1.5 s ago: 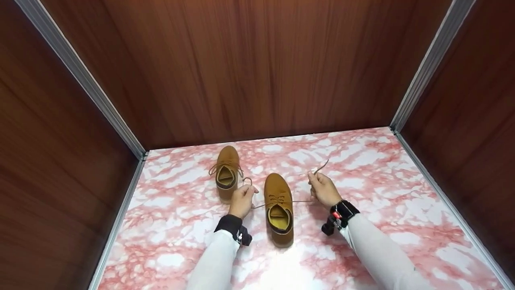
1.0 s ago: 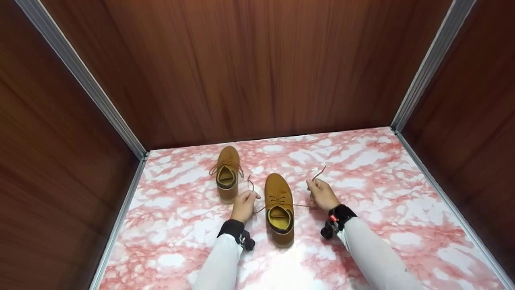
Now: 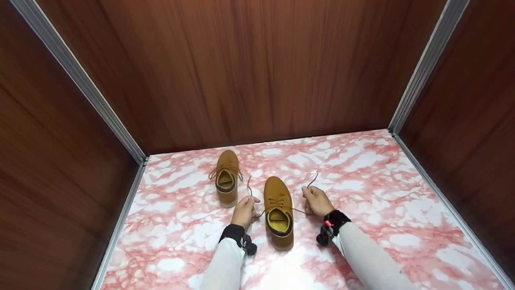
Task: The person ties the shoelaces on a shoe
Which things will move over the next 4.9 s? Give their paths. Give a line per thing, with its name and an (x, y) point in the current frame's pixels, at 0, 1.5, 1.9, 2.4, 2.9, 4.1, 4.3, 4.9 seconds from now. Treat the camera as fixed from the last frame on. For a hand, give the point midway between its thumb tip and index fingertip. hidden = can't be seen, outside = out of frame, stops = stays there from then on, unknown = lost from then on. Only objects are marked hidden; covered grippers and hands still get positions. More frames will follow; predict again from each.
brown shoelace: (278, 206) (278, 205) (278, 204) (277, 204) (278, 203) (273, 198) (273, 198) (268, 198)
right hand: (307, 190) (306, 193) (310, 192) (304, 187) (301, 172) (278, 169) (281, 176) (273, 202)

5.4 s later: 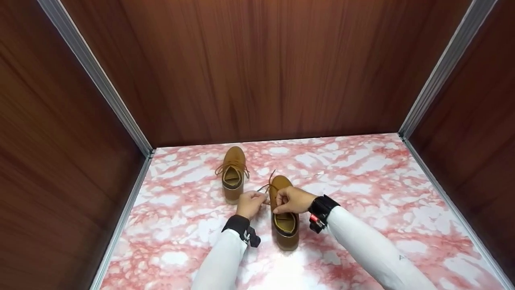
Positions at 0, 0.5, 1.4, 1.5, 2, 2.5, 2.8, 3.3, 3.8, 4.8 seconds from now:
brown shoelace: (274, 197) (273, 196) (274, 196) (275, 196) (274, 196) (275, 196) (275, 196) (276, 196) (276, 195) (284, 196)
left hand: (271, 193) (266, 195) (263, 194) (263, 194) (266, 201) (266, 204) (267, 204) (262, 203) (259, 197) (287, 202)
right hand: (281, 207) (284, 201) (286, 201) (287, 201) (286, 200) (288, 198) (289, 198) (289, 196) (290, 192) (294, 187)

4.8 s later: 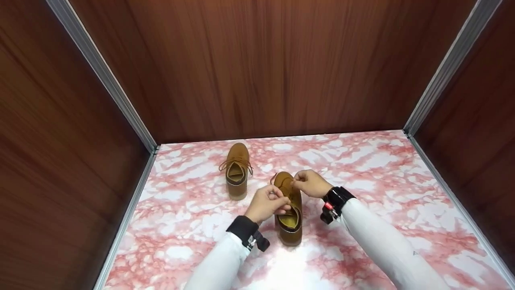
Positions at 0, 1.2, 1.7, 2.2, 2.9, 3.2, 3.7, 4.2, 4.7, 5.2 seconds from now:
left hand: (290, 198) (284, 179) (287, 181) (286, 180) (282, 181) (280, 181) (276, 184) (276, 187) (281, 188) (284, 193)
right hand: (297, 183) (296, 184) (296, 185) (296, 190) (296, 205) (297, 198) (306, 194) (317, 192) (315, 197) (312, 194)

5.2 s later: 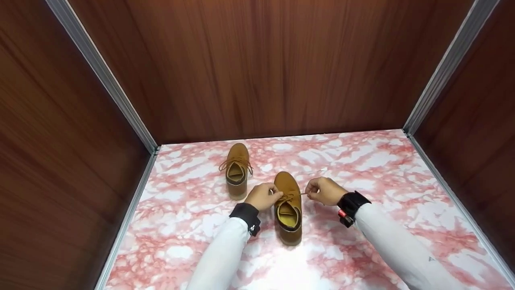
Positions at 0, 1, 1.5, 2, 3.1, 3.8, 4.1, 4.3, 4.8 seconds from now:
right hand: (312, 194) (294, 194) (290, 192) (291, 193) (292, 191) (292, 191) (298, 192) (297, 200) (296, 200)

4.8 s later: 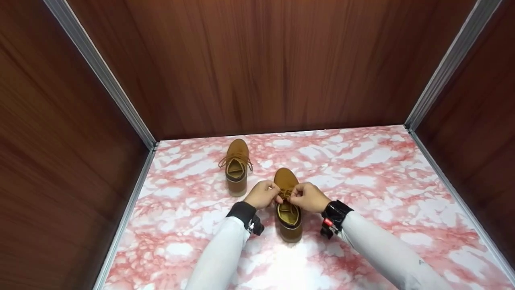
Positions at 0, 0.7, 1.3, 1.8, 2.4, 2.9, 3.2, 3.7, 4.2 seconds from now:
left hand: (283, 188) (282, 188) (282, 189) (276, 189) (268, 191) (275, 185) (278, 187) (271, 191) (265, 195)
right hand: (296, 197) (294, 200) (298, 202) (305, 187) (314, 187) (311, 194) (311, 200) (317, 194) (322, 194)

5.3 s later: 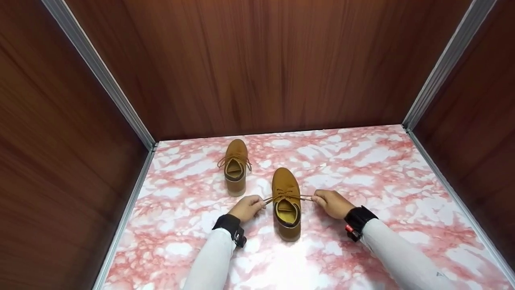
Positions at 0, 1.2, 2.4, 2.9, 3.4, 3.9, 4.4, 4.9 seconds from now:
tan suede shoe: (286, 203) (286, 203) (285, 202) (281, 183) (274, 165) stops
brown shoelace: (285, 195) (286, 195) (285, 194) (281, 181) (274, 162) (272, 160) stops
left hand: (269, 204) (278, 211) (288, 217) (283, 200) (275, 180) (271, 175) (269, 173) (267, 172)
right hand: (318, 199) (307, 209) (300, 216) (294, 200) (288, 179) (284, 176) stops

